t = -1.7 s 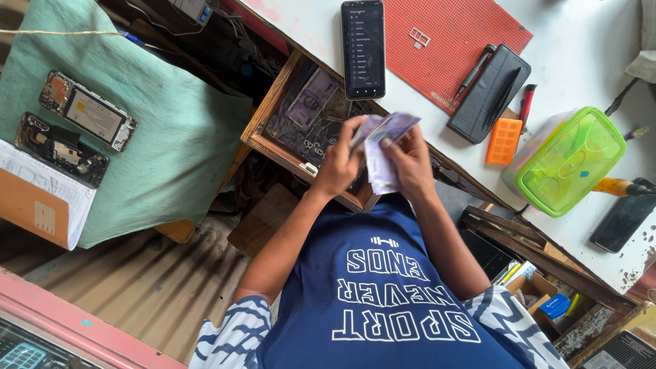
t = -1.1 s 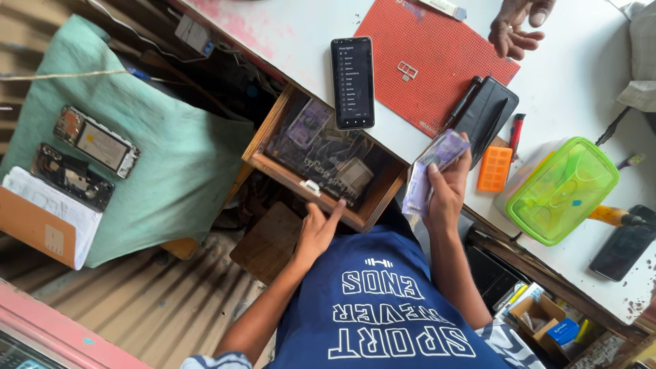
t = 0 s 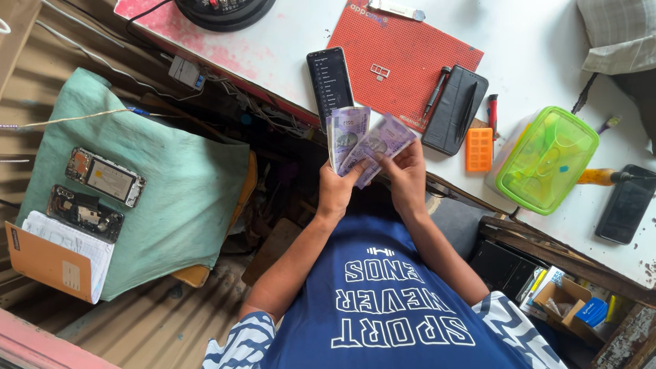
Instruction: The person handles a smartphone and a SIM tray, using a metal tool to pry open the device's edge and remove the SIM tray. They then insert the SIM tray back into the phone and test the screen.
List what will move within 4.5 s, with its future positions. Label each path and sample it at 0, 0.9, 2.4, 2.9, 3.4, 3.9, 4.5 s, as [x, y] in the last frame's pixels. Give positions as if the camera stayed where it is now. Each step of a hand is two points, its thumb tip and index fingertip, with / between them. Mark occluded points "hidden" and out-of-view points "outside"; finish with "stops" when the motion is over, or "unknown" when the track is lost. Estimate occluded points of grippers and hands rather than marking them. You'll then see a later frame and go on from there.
purple banknotes: [367, 144] [363, 150] [521, 50] hidden hidden hidden hidden
SIM tray: [380, 71] [380, 71] [380, 71] [380, 71] [380, 71] [379, 69] [363, 46]
left hand: [365, 160]/[364, 149] [350, 163]/[351, 157] [358, 167]/[362, 172] [362, 158]/[366, 163] [357, 110]/[361, 116] [358, 80]/[358, 74] [354, 56]/[358, 41]
right hand: [382, 154]/[397, 134] [385, 152]/[395, 134] [518, 44]/[547, 23] [508, 2]/outside [378, 67]/[381, 62] [384, 75]/[381, 66] [380, 72]/[385, 68]

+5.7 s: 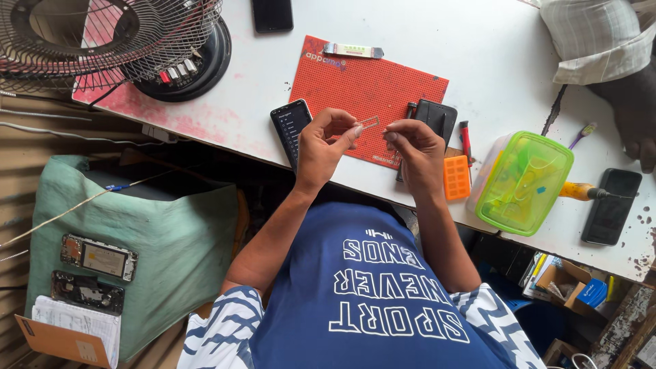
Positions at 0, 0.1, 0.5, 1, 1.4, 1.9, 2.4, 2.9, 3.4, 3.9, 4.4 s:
smartphone with pale green back: [292, 130] [292, 130] [292, 130] [292, 130] [292, 130] [292, 130] [302, 146] [310, 150] [351, 194] [367, 211] [358, 208]
SIM tray: [369, 122] [369, 121] [372, 122] [373, 135] [373, 133] stops
left hand: [359, 129]/[356, 122] [359, 129]/[357, 123] [362, 127]/[362, 119] [366, 132]/[373, 128] [371, 134]/[374, 126] [364, 131]/[366, 119] [284, 152]/[269, 138] [294, 149]/[291, 134] [331, 207]/[338, 187] [347, 217]/[356, 205] [344, 209]/[343, 196]
right hand: [390, 135]/[391, 126] [391, 136]/[392, 128] [383, 137]/[400, 125] [374, 142]/[378, 126] [378, 139]/[385, 125] [370, 133]/[374, 126] [356, 129]/[357, 121] [330, 144]/[324, 129] [364, 193]/[359, 180] [369, 212]/[368, 206] [370, 210]/[370, 202]

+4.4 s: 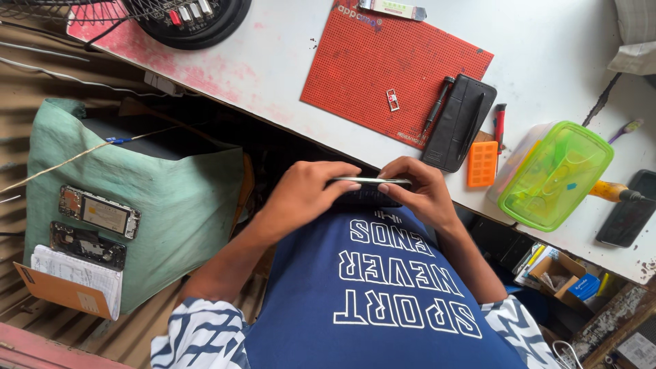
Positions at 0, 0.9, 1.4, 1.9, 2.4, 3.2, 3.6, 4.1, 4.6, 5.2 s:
smartphone with pale green back: [369, 184] [350, 184] [342, 176] [351, 162] [324, 127] [305, 116] [306, 108] [315, 109] [319, 106] [314, 101]
SIM tray: [393, 99] [393, 99] [393, 99] [393, 99] [393, 99] [385, 95] [369, 120] [363, 135] [362, 138] hidden
left hand: [354, 184]/[355, 171] [329, 188]/[331, 170] [342, 180]/[344, 161] [346, 169]/[345, 151] [295, 127]/[289, 102] [320, 129]/[308, 103] [332, 123]/[310, 86] [338, 127]/[317, 87] [344, 124]/[321, 82] [339, 114]/[316, 83]
right hand: [382, 189]/[383, 179] [375, 190]/[374, 178] [355, 181]/[358, 171] [359, 170]/[363, 154] [370, 160]/[367, 137] [384, 99]/[393, 97] [377, 123]/[380, 120] [373, 137]/[373, 131] [365, 137]/[364, 130] [356, 152]/[363, 128]

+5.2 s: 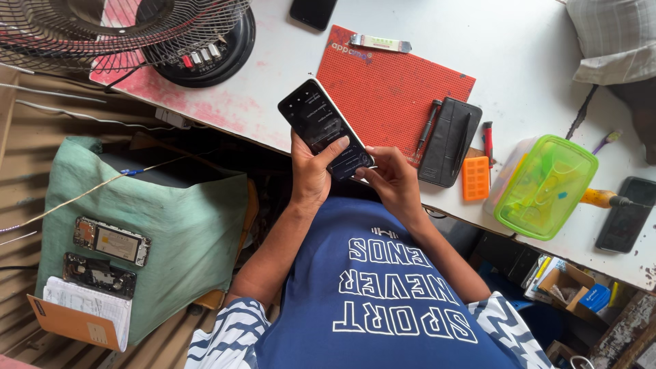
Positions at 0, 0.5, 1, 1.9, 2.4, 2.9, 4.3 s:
smartphone with pale green back: [325, 129] [328, 124] [352, 121] [465, 233] [481, 207] [438, 183] [421, 176]
black flip phone case: [450, 142] [450, 142] [450, 142] [471, 140] [400, 174] [380, 177] [385, 174]
black tweezers: [461, 142] [479, 125] [509, 138] [489, 147] stops
left hand: [345, 140]/[323, 114] [303, 125]/[313, 108] [304, 112]/[336, 98] [482, 129]/[484, 94] [423, 129]/[420, 125] [381, 129]/[371, 122] [376, 130]/[383, 119]
right hand: [362, 173]/[367, 151] [435, 146]/[450, 131] [473, 150]/[492, 141] [478, 236]/[485, 214] [487, 206]/[510, 180] [442, 191]/[479, 153] [441, 169]/[451, 146]

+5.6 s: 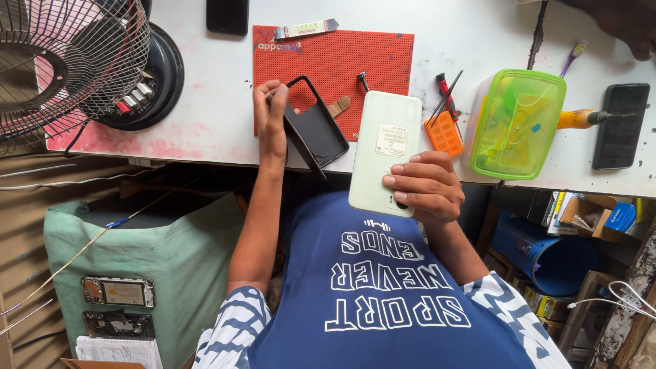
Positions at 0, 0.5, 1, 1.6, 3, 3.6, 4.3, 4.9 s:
smartphone with pale green back: [385, 154] [379, 153] [372, 155] [373, 158] [400, 108] [397, 106] [386, 123] [371, 169]
left hand: [283, 85]/[281, 79] [374, 186]/[382, 180] [380, 206]/[378, 204] [376, 202]/[374, 195] [354, 163]/[357, 135] [355, 151]/[357, 130] [338, 161]/[346, 150] [340, 196]/[346, 189]
right hand: [395, 200]/[401, 193] [388, 193]/[400, 189] [385, 202]/[386, 200] [378, 205]/[385, 193] [414, 113]/[441, 81] [412, 108]/[439, 76] [399, 127]/[434, 88] [382, 172]/[405, 124]

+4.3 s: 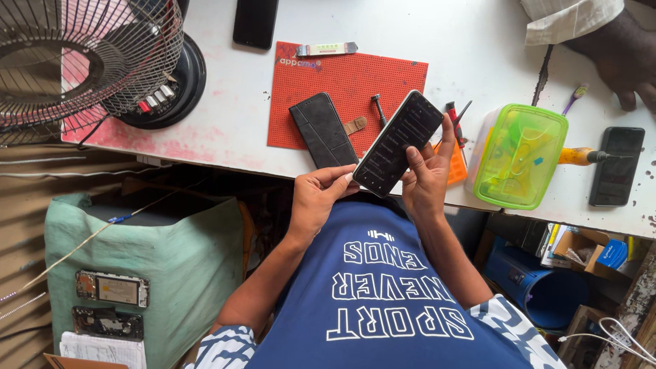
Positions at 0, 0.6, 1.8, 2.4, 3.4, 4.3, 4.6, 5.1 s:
smartphone with pale green back: [398, 144] [379, 186] [362, 202] [361, 207] [340, 211] [391, 187] [330, 141] [317, 143]
left hand: [348, 174]/[356, 164] [345, 209]/[352, 203] [335, 158]/[348, 152] [330, 174]/[342, 168] [304, 178]/[318, 174] [363, 185]/[375, 171] [341, 166]/[334, 138] [335, 168]/[322, 138]
right hand: [410, 148]/[446, 116] [389, 190]/[415, 146] [373, 202]/[382, 152] [376, 207]/[370, 156] [378, 210]/[373, 197] [400, 135]/[399, 137] [381, 144]/[369, 138] [367, 180]/[360, 168]

